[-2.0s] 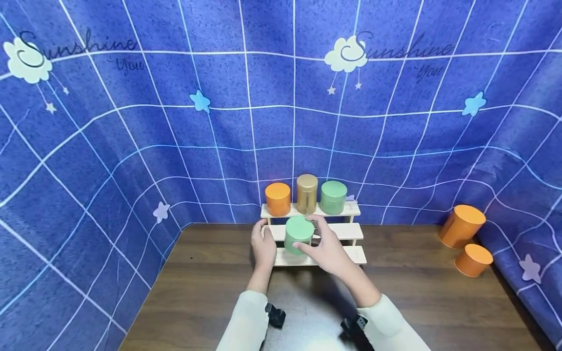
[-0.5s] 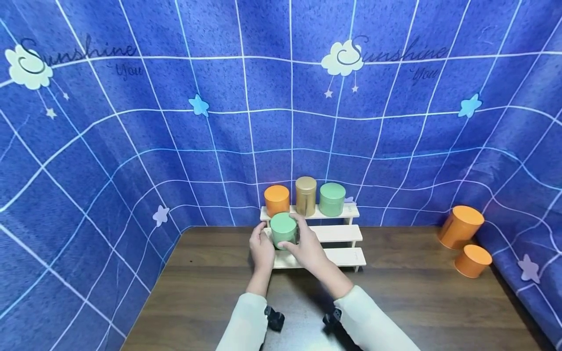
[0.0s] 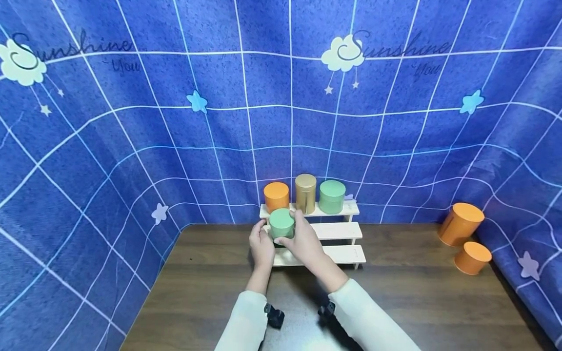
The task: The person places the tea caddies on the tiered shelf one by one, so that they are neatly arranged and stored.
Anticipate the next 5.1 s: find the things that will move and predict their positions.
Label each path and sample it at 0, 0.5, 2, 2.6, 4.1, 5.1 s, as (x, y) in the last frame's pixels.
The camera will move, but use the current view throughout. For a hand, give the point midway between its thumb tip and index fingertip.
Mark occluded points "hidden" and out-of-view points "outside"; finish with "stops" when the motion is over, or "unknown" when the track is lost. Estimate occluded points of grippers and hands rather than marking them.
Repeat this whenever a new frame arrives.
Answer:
small orange tea caddy: (472, 257) (472, 257) (472, 257) (472, 257) (466, 255) (468, 246)
right hand: (277, 226) (276, 227) (324, 232) (383, 218) (461, 240) (469, 238)

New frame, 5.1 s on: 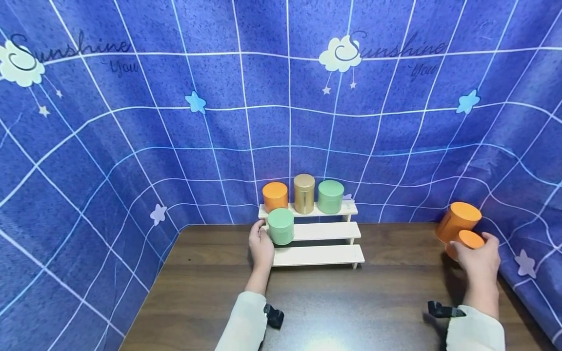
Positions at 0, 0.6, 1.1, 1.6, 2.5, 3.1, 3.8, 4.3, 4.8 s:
small orange tea caddy: (465, 245) (463, 229) (451, 225) (430, 222) (395, 218) (378, 220) (362, 224) (351, 226) (334, 226)
right hand: (467, 237) (463, 222) (447, 215) (426, 213) (390, 212) (374, 215) (359, 223) (345, 225) (327, 225)

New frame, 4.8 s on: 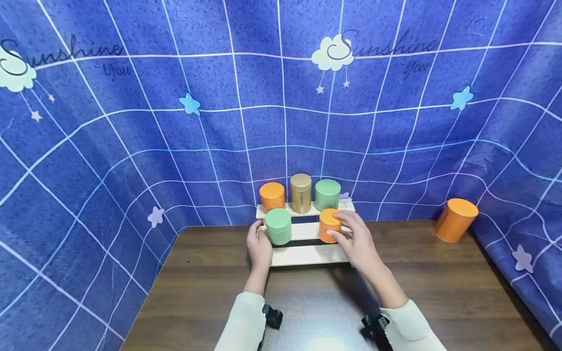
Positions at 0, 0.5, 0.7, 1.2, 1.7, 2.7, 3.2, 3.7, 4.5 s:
small orange tea caddy: (330, 225) (311, 229) (310, 230) (309, 230) (305, 226) stops
right hand: (324, 224) (307, 230) (307, 232) (307, 235) (305, 231) (322, 222) (347, 214) (392, 208) (447, 212)

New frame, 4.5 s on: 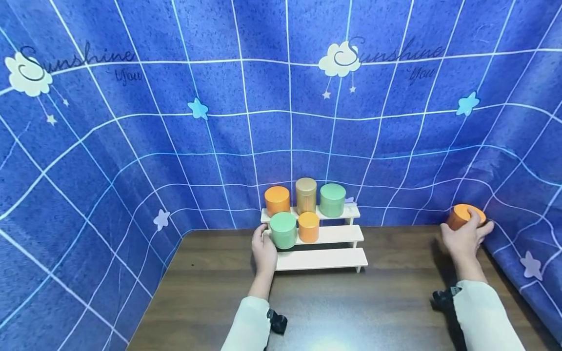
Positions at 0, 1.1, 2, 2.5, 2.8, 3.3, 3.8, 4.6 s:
tall orange tea caddy: (463, 223) (461, 225) (431, 205) (406, 203) (384, 204) (364, 208) (350, 216) (343, 221)
right hand: (453, 217) (455, 223) (420, 208) (396, 207) (373, 206) (356, 211) (343, 219) (336, 223)

